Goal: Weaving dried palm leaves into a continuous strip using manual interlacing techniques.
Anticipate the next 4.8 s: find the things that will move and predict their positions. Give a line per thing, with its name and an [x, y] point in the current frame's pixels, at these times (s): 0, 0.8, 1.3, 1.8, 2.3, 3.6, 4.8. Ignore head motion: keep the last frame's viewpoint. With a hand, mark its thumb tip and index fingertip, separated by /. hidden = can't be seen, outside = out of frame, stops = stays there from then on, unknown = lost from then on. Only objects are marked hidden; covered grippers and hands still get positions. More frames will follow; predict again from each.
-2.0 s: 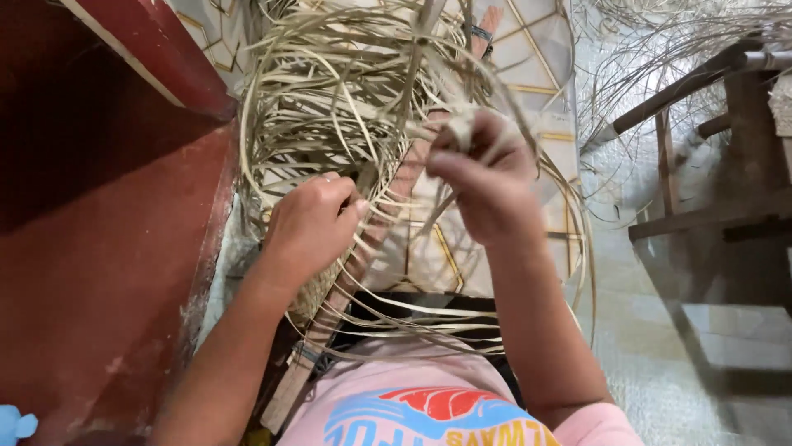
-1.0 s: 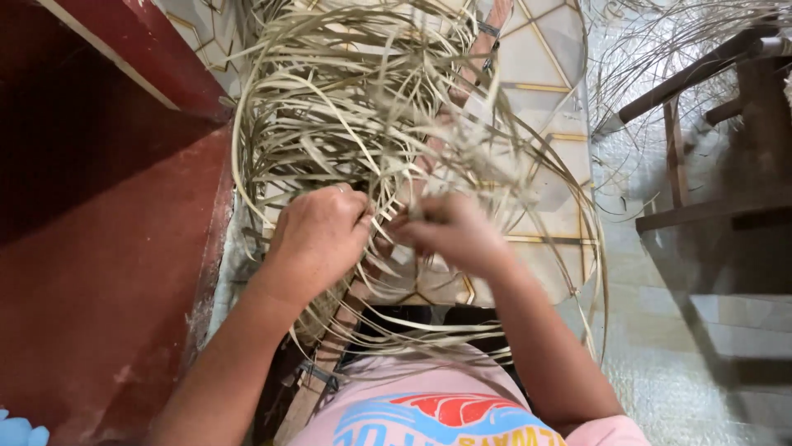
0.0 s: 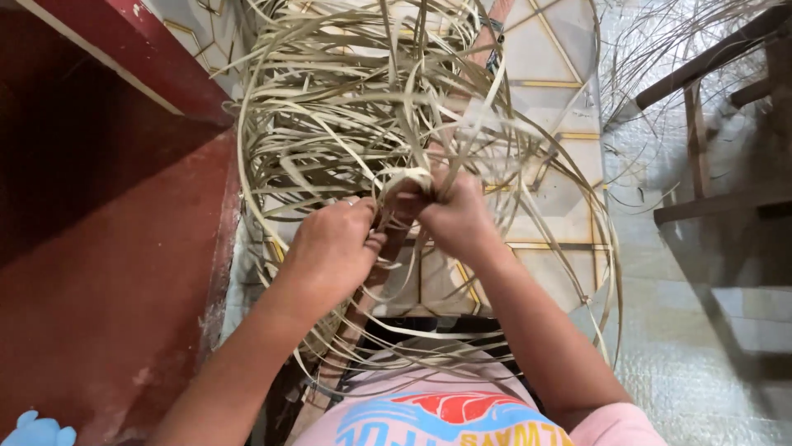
dried palm leaf weaving with long loose strands: [361, 167] [365, 174] [361, 177] [364, 173] [374, 170] [377, 159] [378, 163]
left hand: [380, 238]/[369, 234] [373, 243]/[364, 252] [367, 254]/[376, 251] [380, 251]/[370, 252] [385, 238]/[377, 245] [375, 237]/[365, 238] [380, 232]/[371, 239]
right hand: [397, 215]/[398, 205] [390, 272]/[398, 250] [434, 181]/[440, 182] [389, 230]/[395, 218] [428, 301]/[429, 268] [392, 218]/[401, 204] [421, 261]/[439, 251]

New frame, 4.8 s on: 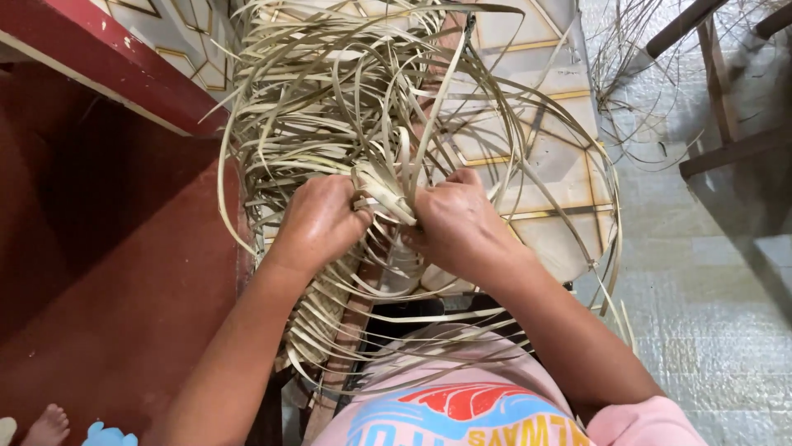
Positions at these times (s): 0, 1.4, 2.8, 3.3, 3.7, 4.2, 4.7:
dried palm leaf weaving with long loose strands: [350, 151] [346, 147] [345, 148] [348, 148] [348, 139] [360, 140] [358, 131]
left hand: [363, 220]/[356, 228] [369, 203]/[352, 218] [360, 217]/[361, 217] [381, 209]/[366, 214] [380, 192]/[365, 198] [264, 17]/[252, 30] outside
right hand: [407, 243]/[423, 231] [403, 209]/[401, 211] [400, 156]/[388, 144] [442, 216]/[423, 199] [498, 159]/[509, 122] [483, 151]/[503, 103] [516, 137]/[513, 123]

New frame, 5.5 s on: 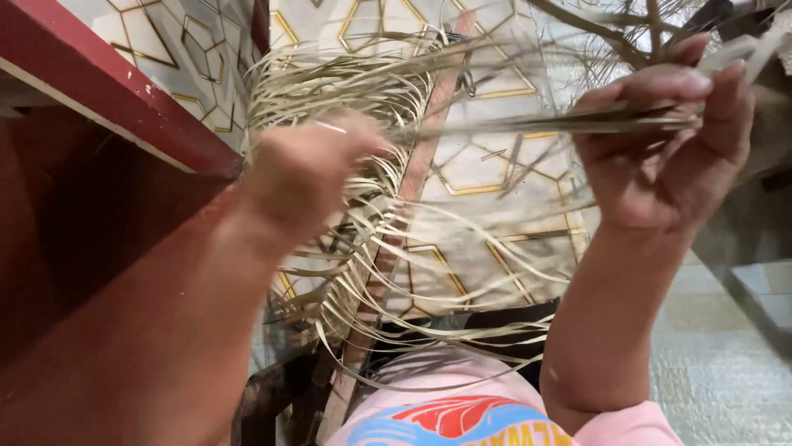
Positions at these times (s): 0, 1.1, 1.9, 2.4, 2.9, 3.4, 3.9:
dried palm leaf weaving with long loose strands: [361, 171] [358, 152] [359, 157] [369, 166] [359, 172] [355, 175] [344, 183]
left hand: [381, 149]/[388, 155] [373, 182]/[377, 187] [375, 209]/[410, 201] [335, 80]/[305, 23] [302, 141]/[322, 128] [224, 294]/[242, 272] [324, 236]/[319, 208]
right hand: [721, 77]/[684, 53] [451, 163]/[407, 130] [676, 89]/[662, 99] [446, 185]/[438, 174] [408, 223]/[405, 209] [415, 228]/[402, 211] [414, 220]/[411, 210]

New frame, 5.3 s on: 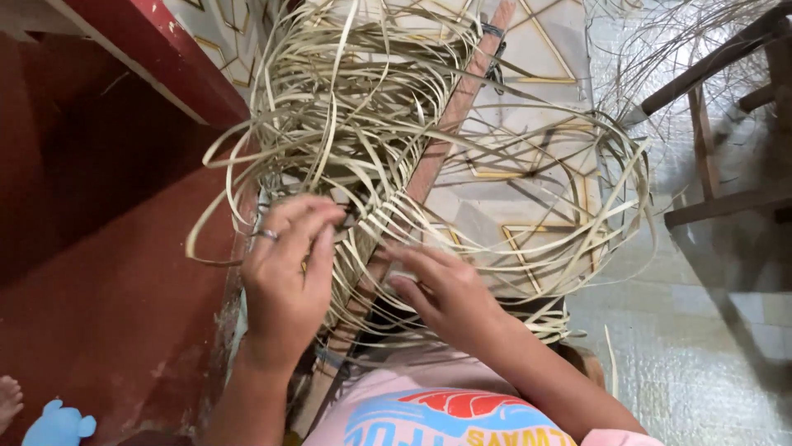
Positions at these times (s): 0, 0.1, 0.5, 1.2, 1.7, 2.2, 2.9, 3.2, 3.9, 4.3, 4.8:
dried palm leaf weaving with long loose strands: [361, 164] [358, 166] [359, 191] [367, 173] [381, 189] [369, 206] [365, 200] [360, 214] [355, 173] [370, 168] [389, 163]
left hand: [329, 232]/[347, 214] [332, 256]/[363, 245] [361, 288]/[392, 265] [397, 260]/[372, 208] [371, 260]/[366, 219] [483, 439]/[533, 390] [153, 405]/[132, 389] [158, 422]/[163, 428] [171, 422]/[171, 440] [357, 253]/[377, 229] [501, 284]/[517, 287]
right hand: [389, 281]/[383, 252] [386, 289]/[385, 250] [388, 289]/[396, 245] [510, 351]/[507, 342] [438, 359]/[406, 309] [464, 386]/[473, 393] [553, 316]/[554, 300] outside/[574, 331] [446, 222]/[445, 205] [419, 298]/[427, 247] [624, 243]/[624, 242]

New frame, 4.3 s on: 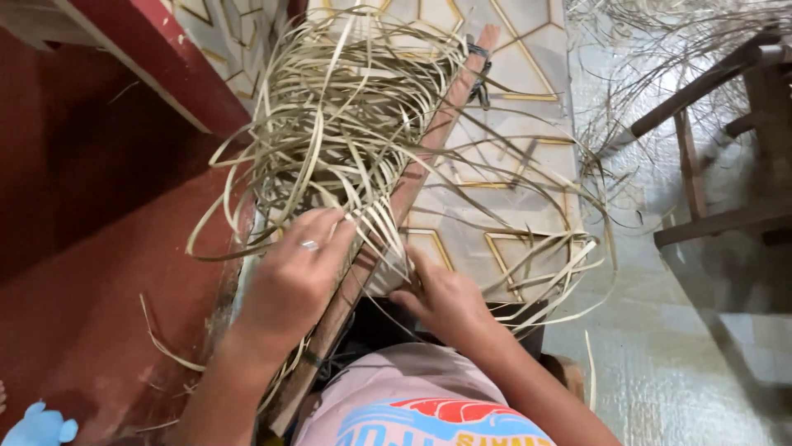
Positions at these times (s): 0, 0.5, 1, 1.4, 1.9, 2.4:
dried palm leaf weaving with long loose strands: [349, 167] [364, 161] [351, 160] [353, 154] [357, 150] [347, 159]
left hand: [331, 243]/[349, 221] [465, 276]/[480, 279] [411, 334]/[414, 339] [415, 251]/[421, 248] [429, 276]/[436, 226] [295, 365]/[302, 374]
right hand: [396, 296]/[406, 247] [583, 242]/[584, 241] [639, 267]/[671, 230] [463, 349]/[449, 293] [644, 171]/[617, 216] [757, 160]/[759, 189]

